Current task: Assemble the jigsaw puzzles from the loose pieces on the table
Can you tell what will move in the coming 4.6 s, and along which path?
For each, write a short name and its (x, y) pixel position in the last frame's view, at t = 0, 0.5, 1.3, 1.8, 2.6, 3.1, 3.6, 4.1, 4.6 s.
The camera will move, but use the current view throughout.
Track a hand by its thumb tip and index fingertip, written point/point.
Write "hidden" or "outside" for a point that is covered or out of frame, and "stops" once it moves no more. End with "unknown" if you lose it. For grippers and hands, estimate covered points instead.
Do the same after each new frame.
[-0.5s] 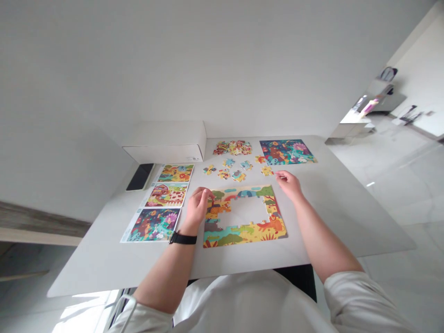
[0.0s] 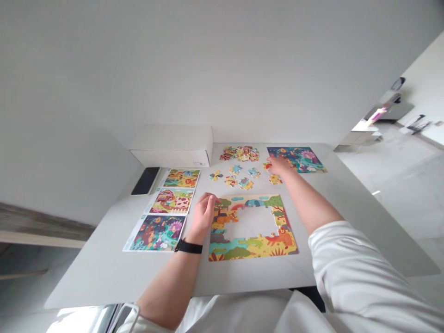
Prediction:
orange lion-face puzzle piece: (268, 166) (270, 164) (266, 207) (261, 212) (272, 225) (270, 226) (269, 226) (271, 229) (272, 228)
left hand: (213, 196)/(220, 204) (215, 196)/(221, 205) (259, 209)/(250, 203) (257, 213)/(248, 206) (264, 228)/(268, 219) (262, 226)/(266, 219) (263, 227)/(267, 221) (269, 240)/(274, 233) (269, 242)/(274, 235)
right hand: (268, 170)/(265, 163) (270, 164)/(268, 162) (272, 208)/(272, 205) (267, 210)/(266, 211) (275, 222)/(272, 216) (275, 222)/(271, 217) (274, 222)/(271, 216) (282, 216)/(279, 213) (280, 222)/(278, 217)

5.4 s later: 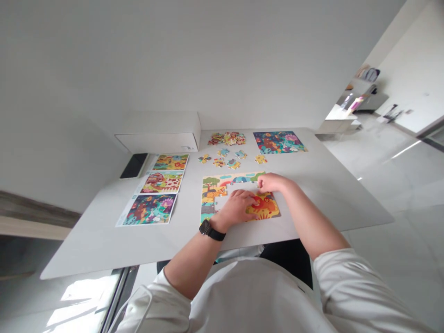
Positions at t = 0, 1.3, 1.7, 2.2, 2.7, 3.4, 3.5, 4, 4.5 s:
yellow puzzle piece: (261, 159) (261, 159) (261, 159) (262, 158) (257, 161) (239, 186) (238, 186) (241, 190) (241, 194)
left hand: (256, 217)/(258, 206) (202, 168)/(203, 169) (199, 169)/(199, 164) (200, 169)/(199, 163) (210, 173)/(209, 166) (238, 185)/(232, 184) (236, 184)/(231, 184) (240, 189)/(236, 187) (239, 192)/(236, 191)
right hand: (261, 195)/(260, 191) (267, 171)/(266, 169) (270, 163)/(268, 161) (265, 164)/(265, 162) (260, 166)/(263, 162) (246, 186)/(244, 181) (247, 184)/(245, 180) (244, 190)/(242, 184) (244, 193)/(244, 189)

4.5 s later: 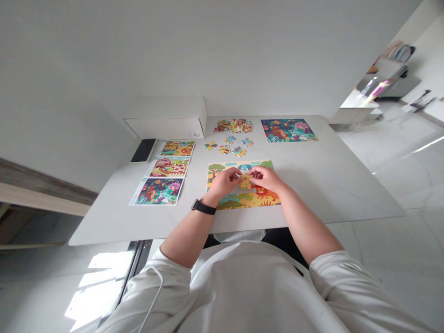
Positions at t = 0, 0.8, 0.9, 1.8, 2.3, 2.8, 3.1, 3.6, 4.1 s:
yellow puzzle piece: (246, 181) (249, 186) (249, 186) (250, 189) (251, 188) (248, 185) stops
left hand: (244, 179)/(241, 178) (244, 184)/(244, 181) (244, 184)/(244, 182) (248, 191)/(250, 188) (248, 190)/(248, 191) (230, 193)/(234, 172) (215, 203)/(220, 175) (217, 198)/(221, 171) (217, 197)/(221, 172)
right hand: (248, 180)/(249, 177) (252, 185)/(252, 181) (253, 185)/(251, 182) (255, 183)/(253, 181) (254, 183)/(252, 181) (259, 178)/(255, 174) (265, 193)/(256, 172) (267, 189)/(257, 169) (268, 189)/(258, 170)

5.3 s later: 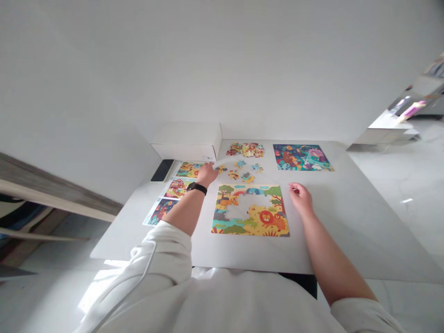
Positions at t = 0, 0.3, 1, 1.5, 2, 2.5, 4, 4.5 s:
yellow and dark blue puzzle piece: (222, 169) (221, 169) (216, 173) (234, 192) (237, 201) (241, 205) (245, 212) (246, 213)
left hand: (217, 171)/(214, 165) (216, 169)/(215, 171) (214, 173)/(211, 171) (229, 195)/(227, 196) (234, 202)/(232, 203) (239, 204)/(236, 205) (242, 214)/(243, 209) (244, 218)/(246, 213)
right hand: (289, 188)/(288, 186) (289, 188)/(288, 186) (289, 188)/(287, 186) (289, 189)/(289, 187) (291, 187)/(289, 186) (256, 202)/(255, 191) (249, 216)/(245, 211) (250, 216)/(246, 210)

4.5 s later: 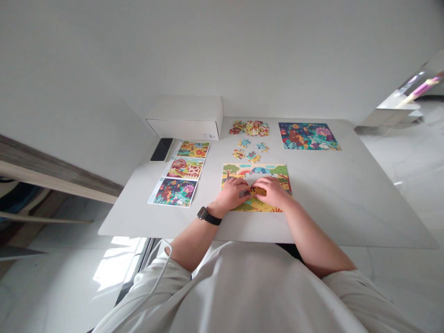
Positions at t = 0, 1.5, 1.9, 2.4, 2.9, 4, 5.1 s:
red and yellow patterned puzzle piece: (239, 154) (239, 154) (239, 154) (238, 154) (241, 159) (248, 174) (245, 178)
left hand: (250, 196)/(251, 192) (244, 185)/(247, 179) (230, 157)/(229, 151) (237, 158)/(233, 152) (241, 155)/(236, 154) (249, 174)/(245, 170) (238, 178)/(243, 175)
right hand: (255, 195)/(251, 189) (260, 184)/(256, 180) (272, 174)/(267, 171) (269, 174)/(271, 161) (264, 178)/(265, 164) (254, 182)/(250, 168) (253, 183)/(251, 179)

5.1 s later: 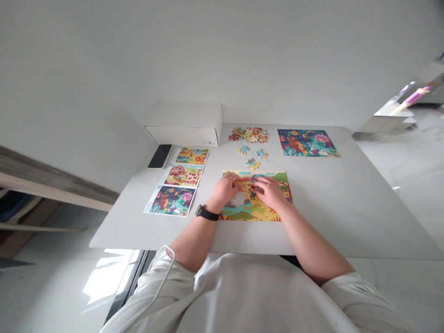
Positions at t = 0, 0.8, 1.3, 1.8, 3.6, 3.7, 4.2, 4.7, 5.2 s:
blue, gray and yellow puzzle piece: (253, 164) (253, 164) (253, 164) (253, 164) (251, 161) (252, 161) (260, 165) (248, 185) (241, 180)
left hand: (238, 186)/(243, 182) (240, 188)/(244, 188) (250, 191)/(250, 187) (246, 189)/(250, 187) (222, 176)/(225, 172) (222, 175)/(225, 172) (220, 171)/(222, 167) (247, 184)/(245, 185) (238, 178)/(234, 182)
right hand: (253, 190)/(251, 187) (254, 191)/(250, 190) (254, 191)/(250, 189) (256, 190)/(252, 187) (245, 162)/(249, 155) (248, 164)/(252, 157) (264, 162)/(267, 159) (254, 181)/(254, 178) (252, 183)/(251, 177)

